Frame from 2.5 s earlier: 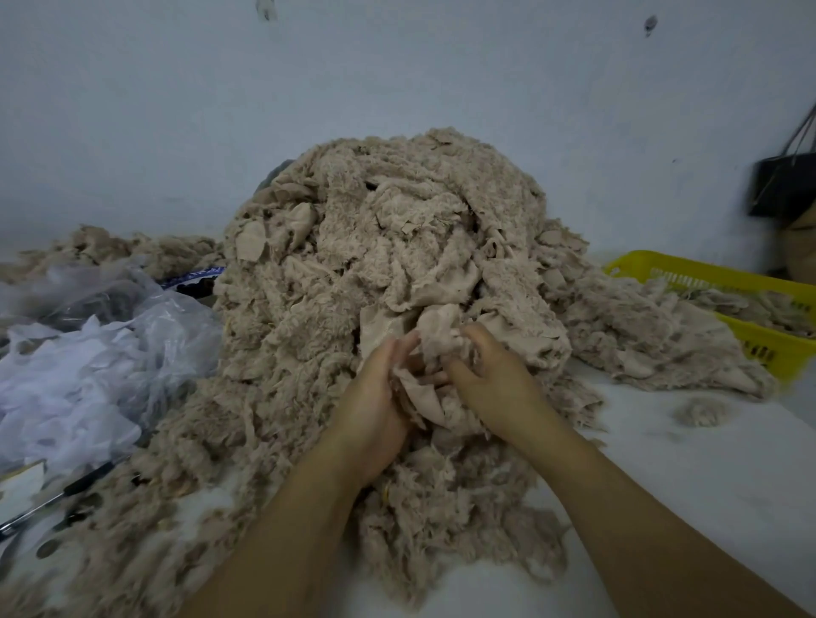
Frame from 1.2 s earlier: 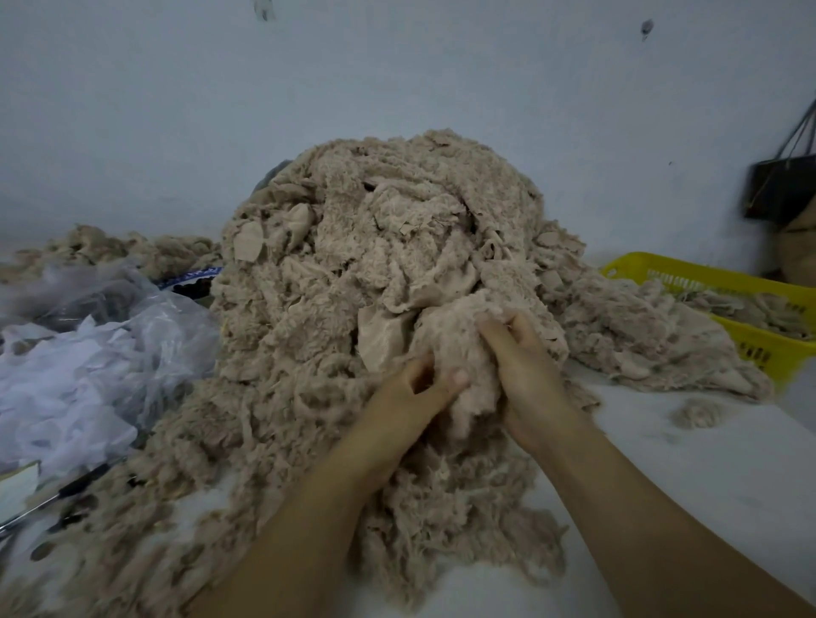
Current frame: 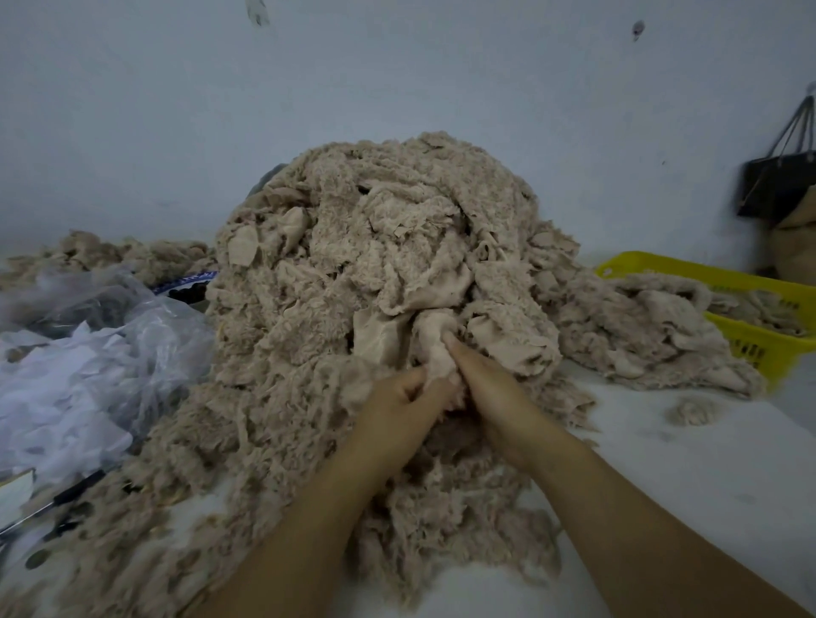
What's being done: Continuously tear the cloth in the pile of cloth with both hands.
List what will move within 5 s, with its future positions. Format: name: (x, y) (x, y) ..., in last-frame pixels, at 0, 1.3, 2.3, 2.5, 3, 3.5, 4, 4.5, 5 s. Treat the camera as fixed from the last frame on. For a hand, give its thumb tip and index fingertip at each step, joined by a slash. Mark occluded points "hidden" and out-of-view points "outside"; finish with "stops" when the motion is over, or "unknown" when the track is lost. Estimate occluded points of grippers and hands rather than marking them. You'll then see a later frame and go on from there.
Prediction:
beige plush cloth piece: (436, 354) (392, 367) (421, 363) (421, 375) (428, 383) (372, 365) (406, 358) (435, 343) (624, 249)
left hand: (452, 373)/(445, 414) (371, 336)/(393, 327) (434, 371)/(428, 347) (409, 363)/(412, 335) (413, 335)/(409, 336) (347, 328)/(381, 326) (381, 315)/(425, 319) (425, 346)/(431, 338) (390, 342)/(407, 343)
right hand: (438, 332)/(420, 352) (444, 331)/(414, 375) (439, 333)/(437, 348) (443, 322)/(433, 338) (465, 308)/(458, 336) (450, 330)/(448, 339) (410, 358)/(401, 351) (446, 322)/(420, 331) (527, 281)/(512, 280)

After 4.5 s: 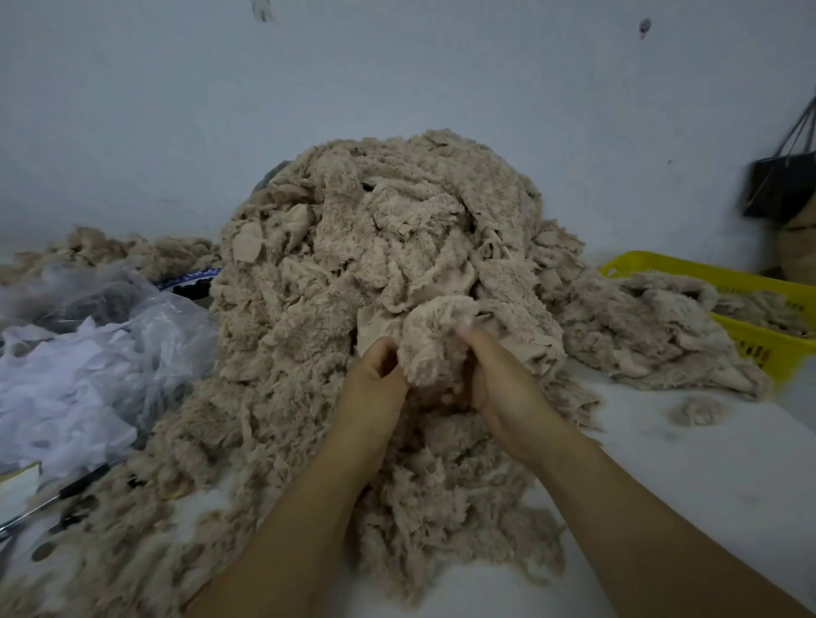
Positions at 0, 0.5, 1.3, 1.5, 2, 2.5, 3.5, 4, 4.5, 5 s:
beige plush cloth piece: (440, 342) (632, 248) (694, 326) stops
long beige plush cloth piece: hidden hidden (430, 358) (412, 352) (452, 346) (471, 383) (443, 345) (391, 339) (437, 349) (428, 349)
left hand: (429, 344)/(435, 336) (394, 340)/(412, 341) (422, 356)/(433, 371) (395, 340)/(401, 345) (430, 351)/(414, 390) (456, 376)/(421, 409) (440, 353)/(458, 376) (354, 334)/(365, 352) (459, 377)/(447, 423) (417, 336)/(431, 353)
right hand: (452, 320)/(424, 329) (533, 280)/(518, 278) (397, 391)/(429, 424) (406, 397)/(445, 416) (470, 319)/(465, 369) (510, 345)/(498, 345) (409, 373)/(399, 427) (373, 411)/(412, 439) (436, 346)/(422, 368) (478, 310)/(435, 343)

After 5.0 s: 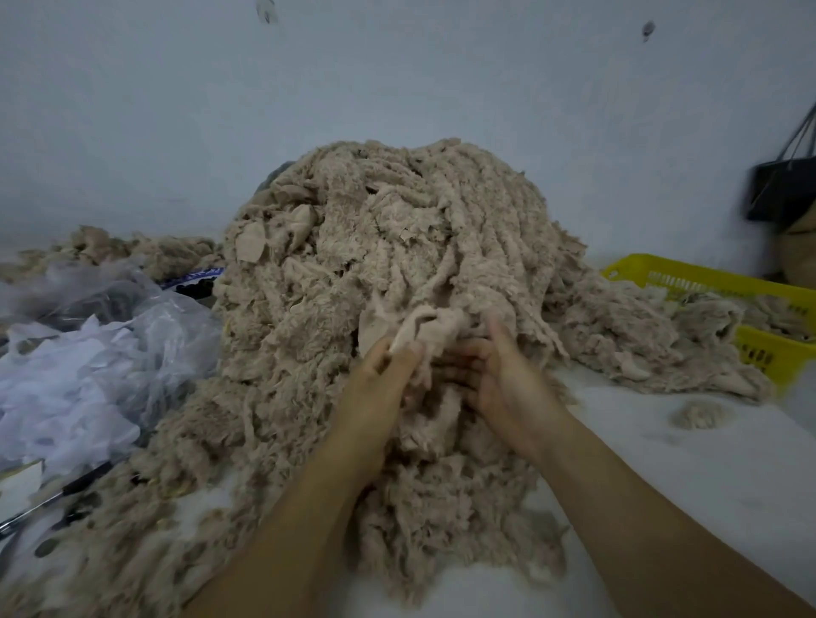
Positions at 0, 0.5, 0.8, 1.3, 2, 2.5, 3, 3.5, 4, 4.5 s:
long beige plush cloth piece: (431, 350) (427, 366) (421, 367) (444, 366) (438, 367) (433, 368) (459, 355) (455, 359) (432, 364) (393, 354)
left hand: (420, 337)/(434, 354) (402, 339)/(426, 342) (387, 331)/(415, 332) (438, 340)/(460, 358) (425, 334)/(434, 340) (321, 331)/(354, 333) (383, 311)/(414, 316) (463, 360)/(467, 373) (408, 336)/(442, 337) (362, 327)/(389, 319)
right hand: (481, 312)/(438, 345) (446, 348)/(452, 370) (461, 338)/(456, 365) (435, 342)/(414, 353) (416, 340)/(394, 346) (479, 314)/(468, 315) (482, 306)/(464, 308) (471, 319)/(455, 340) (496, 318)/(479, 331) (418, 339)/(414, 329)

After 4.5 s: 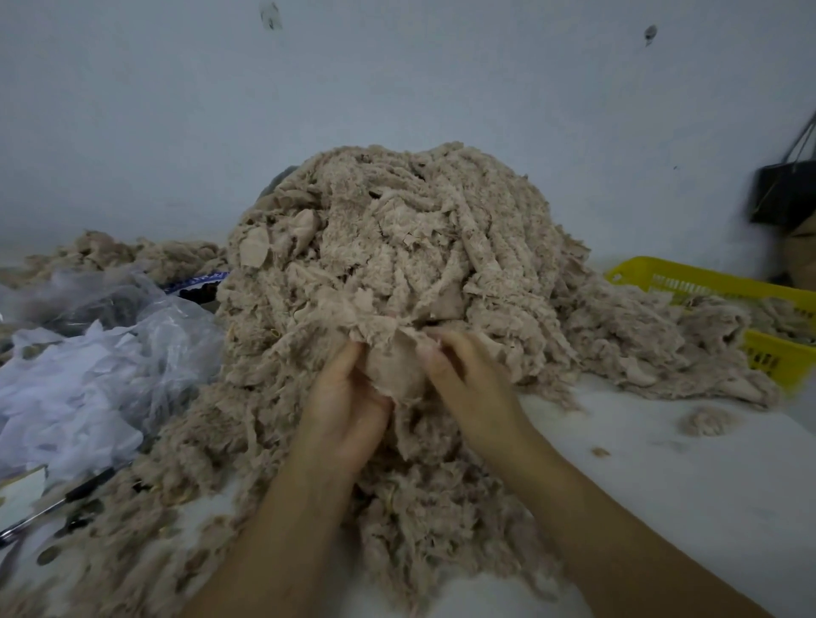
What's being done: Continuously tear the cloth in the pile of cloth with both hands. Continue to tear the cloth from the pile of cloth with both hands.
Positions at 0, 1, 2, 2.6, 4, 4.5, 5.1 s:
long beige plush cloth piece: (395, 359) (408, 378) (443, 374) (444, 388) (439, 339) (669, 273) (672, 380)
wide beige plush cloth piece: hidden hidden hidden hidden hidden (460, 371) (408, 393)
left hand: (364, 332)/(391, 325) (390, 326)/(407, 364) (427, 378)/(421, 397) (268, 336)/(288, 326) (346, 326)/(392, 325) (441, 359)/(402, 314) (388, 341)/(400, 355)
right hand: (421, 345)/(416, 335) (416, 378)/(415, 390) (457, 329)/(498, 373) (455, 351)/(486, 394) (444, 346)/(442, 335) (616, 285)/(558, 289) (419, 375)/(421, 389)

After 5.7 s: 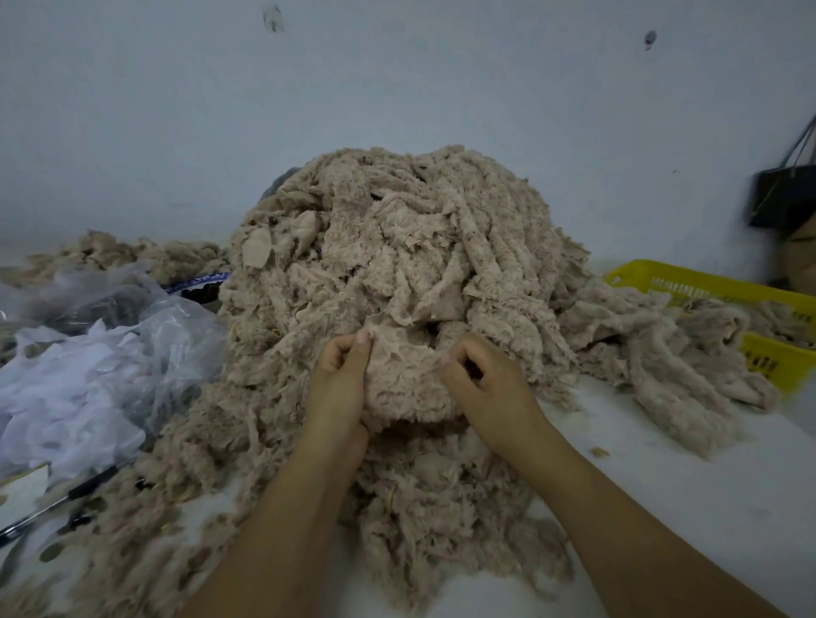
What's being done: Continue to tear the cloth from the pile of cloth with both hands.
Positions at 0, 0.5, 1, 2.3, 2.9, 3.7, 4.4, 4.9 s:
wide beige plush cloth piece: (408, 380) (414, 389) (452, 350) (421, 381) (410, 369) (421, 392) (446, 367) (434, 359)
left hand: (366, 330)/(379, 343) (379, 337)/(382, 344) (389, 332)/(413, 348) (397, 322)/(448, 341) (389, 336)/(414, 339) (365, 325)/(408, 333) (338, 329)/(377, 342) (401, 322)/(449, 343)
right hand: (440, 358)/(461, 379) (422, 364)/(441, 394) (480, 332)/(470, 318) (425, 388)/(409, 359) (436, 348)/(452, 394) (415, 362)/(438, 405) (468, 330)/(474, 360) (415, 349)/(425, 349)

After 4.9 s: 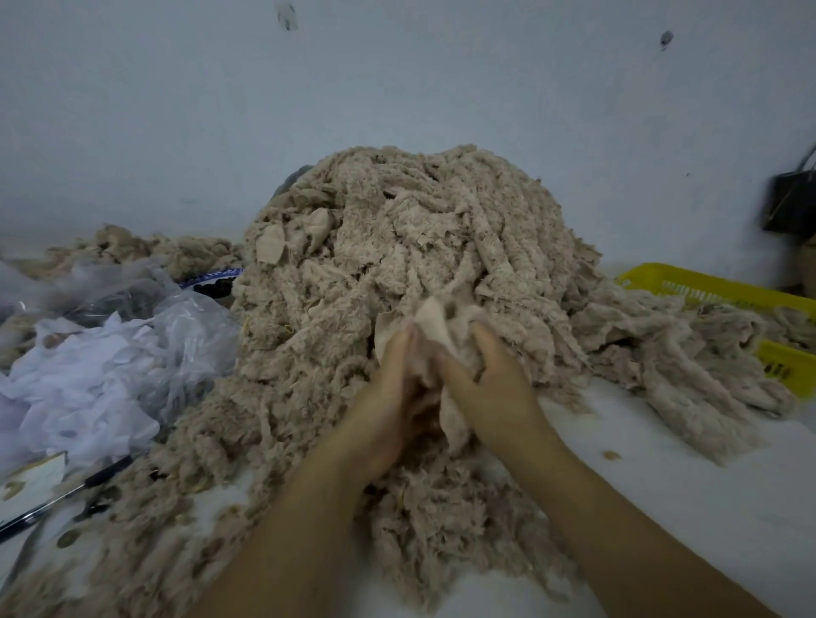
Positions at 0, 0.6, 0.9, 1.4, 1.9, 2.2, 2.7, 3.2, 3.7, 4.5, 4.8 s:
wide beige plush cloth piece: (446, 357) (455, 359) (473, 359) (465, 358) (462, 358) (433, 358) (439, 369) (445, 372) (422, 340) (419, 343) (446, 347)
left hand: (414, 319)/(460, 341) (436, 346)/(453, 353) (441, 357)/(444, 377) (394, 336)/(405, 356) (452, 364)/(438, 379) (392, 325)/(414, 333) (437, 349)/(448, 353) (435, 340)/(438, 391) (374, 323)/(398, 318) (329, 319)/(355, 307) (413, 319)/(421, 319)
right hand: (428, 346)/(437, 347) (451, 333)/(424, 351) (498, 336)/(493, 345) (513, 330)/(520, 320) (502, 352)/(494, 342) (482, 347)/(474, 367) (487, 369)/(471, 380) (457, 336)/(463, 363) (481, 334)/(480, 351) (484, 338)/(455, 340) (484, 330)/(451, 330)

